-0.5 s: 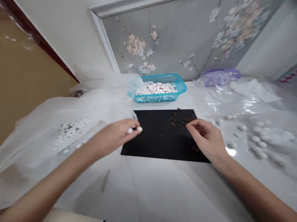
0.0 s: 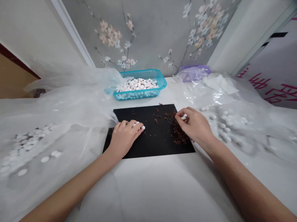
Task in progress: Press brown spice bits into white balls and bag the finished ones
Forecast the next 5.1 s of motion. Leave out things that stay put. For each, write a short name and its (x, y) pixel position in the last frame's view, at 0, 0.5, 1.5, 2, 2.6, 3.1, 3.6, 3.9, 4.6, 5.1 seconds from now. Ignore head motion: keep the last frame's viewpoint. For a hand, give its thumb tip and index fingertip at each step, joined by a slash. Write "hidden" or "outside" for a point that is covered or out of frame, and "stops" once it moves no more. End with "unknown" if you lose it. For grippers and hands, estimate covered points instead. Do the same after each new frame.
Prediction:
white ball: hidden (146, 132) (153, 134) (152, 134) (154, 136) (148, 135) stops
white ball: hidden hidden (139, 131) (139, 131) (139, 131) (139, 130) (139, 129) (143, 131) (155, 141) (155, 139)
left hand: (142, 130)/(140, 128) (144, 133)/(145, 132) (153, 134)/(151, 144) (152, 133)/(148, 144) (154, 138)/(153, 142) (146, 138)/(146, 134) (136, 132)/(136, 131) (141, 135)/(142, 132) (156, 144)/(155, 142) (155, 140)/(154, 143)
right hand: (178, 117)/(177, 119) (169, 120)/(167, 121) (160, 134)/(154, 136) (157, 138)/(154, 134) (165, 130)/(163, 126) (180, 127)/(178, 130) (176, 122)/(174, 123) (173, 124)/(172, 126) (167, 131)/(166, 133) (159, 135)/(159, 138)

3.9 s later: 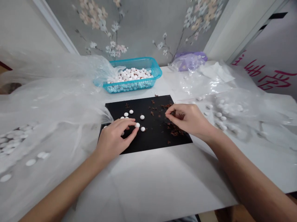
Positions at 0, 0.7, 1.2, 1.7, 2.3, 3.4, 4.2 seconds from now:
white ball: (137, 125) (150, 135) (151, 134) (149, 133) (148, 131) (132, 121) hidden
left hand: (136, 129)/(137, 126) (152, 138)/(151, 136) (151, 134)/(150, 137) (149, 132)/(148, 138) (146, 131)/(146, 138) (133, 123)/(133, 121) (142, 126)/(147, 122)
right hand: (170, 116)/(168, 118) (163, 123)/(162, 126) (155, 129)/(155, 132) (156, 131)/(153, 133) (152, 136)/(151, 132) (177, 113)/(172, 113) (171, 109)/(170, 111)

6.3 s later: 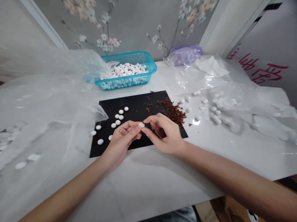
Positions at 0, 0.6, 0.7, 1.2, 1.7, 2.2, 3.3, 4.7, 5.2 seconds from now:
white ball: (100, 142) (100, 142) (100, 142) (100, 142) (91, 185) (143, 143) (138, 137) (140, 141) (140, 141)
white ball: (110, 138) (110, 138) (110, 138) (110, 138) (110, 138) (110, 138) hidden (114, 139) (139, 146)
left hand: (141, 126)/(140, 129) (143, 126)/(142, 131) (145, 128)/(143, 130) (144, 133)/(144, 123) (106, 183)/(96, 187) (147, 148)/(145, 143) (139, 137)/(137, 139) (118, 143)/(121, 139) (139, 144)/(143, 143)
right hand: (145, 130)/(145, 125) (148, 125)/(148, 122) (157, 116)/(156, 114) (169, 115)/(168, 117) (166, 108)/(165, 111) (154, 120)/(151, 121) (143, 139)/(140, 136) (162, 115)/(161, 116) (146, 131)/(146, 132)

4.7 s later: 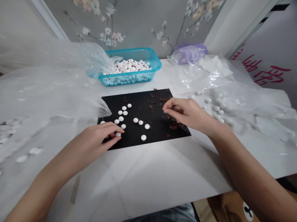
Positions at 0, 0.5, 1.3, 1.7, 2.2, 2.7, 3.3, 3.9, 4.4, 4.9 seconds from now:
white ball: (118, 134) (145, 141) (142, 138) (140, 139) (131, 129) stops
white ball: (123, 126) (123, 126) (123, 126) (123, 126) (124, 126) (124, 126) (142, 138) (143, 140) (142, 142) (140, 134)
left hand: (121, 138)/(124, 135) (144, 140)/(147, 139) (141, 136)/(141, 143) (141, 137)/(140, 142) (132, 131)/(130, 130) (125, 130)/(125, 124) (143, 141)/(141, 136) (143, 143)/(142, 138) (141, 145)/(141, 140) (139, 137)/(139, 136)
right hand: (167, 112)/(165, 113) (152, 127)/(152, 127) (145, 141)/(144, 136) (142, 142)/(142, 140) (170, 133)/(167, 135) (162, 126)/(161, 128) (150, 137)/(156, 126) (149, 146)/(161, 132) (149, 150)/(160, 133) (157, 128)/(169, 122)

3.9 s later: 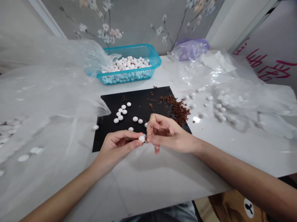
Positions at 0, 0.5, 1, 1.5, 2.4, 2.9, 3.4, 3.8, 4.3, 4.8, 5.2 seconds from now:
white ball: (142, 139) (141, 141) (139, 134) (125, 124) (120, 124) stops
white ball: (121, 118) (121, 118) (121, 118) (121, 118) (123, 118) (136, 130) (141, 133) (139, 132) (139, 133) (124, 121) (128, 121)
left hand: (142, 142)/(141, 137) (140, 145)/(140, 139) (138, 137)/(138, 135) (125, 126)/(126, 125) (122, 124)/(124, 122) (133, 130)/(134, 127) (140, 132)/(142, 132) (138, 131)/(140, 132) (138, 133)/(140, 132) (122, 121)/(123, 121) (118, 121)/(123, 118)
right hand: (148, 146)/(160, 131) (148, 149)/(160, 132) (156, 127)/(168, 121) (173, 115)/(167, 118) (166, 111)/(164, 114) (155, 119)/(155, 121) (147, 130)/(146, 132) (143, 138)/(143, 132) (142, 139)/(142, 135) (173, 106)/(164, 104) (170, 110)/(165, 112)

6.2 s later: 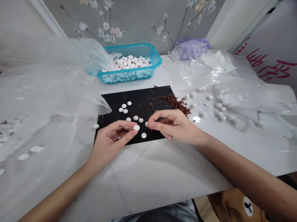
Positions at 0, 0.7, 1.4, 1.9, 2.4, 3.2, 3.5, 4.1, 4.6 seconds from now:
white ball: (136, 128) (140, 134) (140, 134) (140, 137) (128, 124) (124, 114) stops
white ball: (96, 126) (96, 126) (96, 126) (96, 126) hidden hidden hidden (106, 119) (146, 141)
left hand: (138, 131)/(136, 127) (140, 139)/(139, 135) (140, 139)/(139, 136) (140, 141)/(137, 138) (128, 128)/(128, 126) (105, 123)/(102, 122) (102, 125)/(102, 124) (105, 120)/(110, 118) (148, 141)/(147, 139)
right hand: (149, 125)/(150, 129) (144, 131)/(147, 134) (143, 134)/(145, 134) (141, 137)/(148, 132) (169, 110)/(171, 109) (164, 107)/(166, 107) (164, 106)/(165, 106) (163, 109)/(161, 108) (155, 120)/(153, 114)

